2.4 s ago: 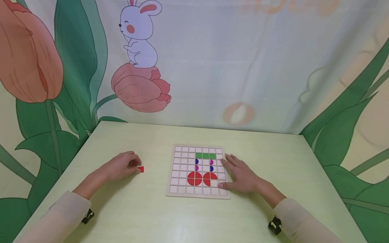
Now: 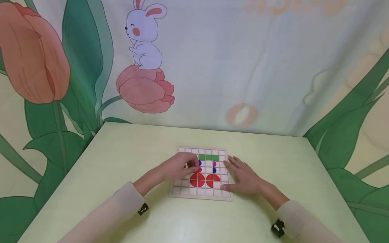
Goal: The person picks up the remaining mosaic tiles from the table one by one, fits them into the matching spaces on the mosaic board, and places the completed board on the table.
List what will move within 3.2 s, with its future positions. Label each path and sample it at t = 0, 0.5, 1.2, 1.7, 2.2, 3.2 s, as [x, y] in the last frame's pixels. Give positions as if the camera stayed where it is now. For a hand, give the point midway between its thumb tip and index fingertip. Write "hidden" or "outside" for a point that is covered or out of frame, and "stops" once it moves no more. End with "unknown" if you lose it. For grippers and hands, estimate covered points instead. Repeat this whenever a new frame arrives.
red quarter-circle mosaic tile: [199, 169] [209, 171] [212, 171] [215, 178] [216, 183] [217, 184]
left hand: [198, 166] [208, 168] [212, 167] [214, 173] [214, 177] [216, 181]

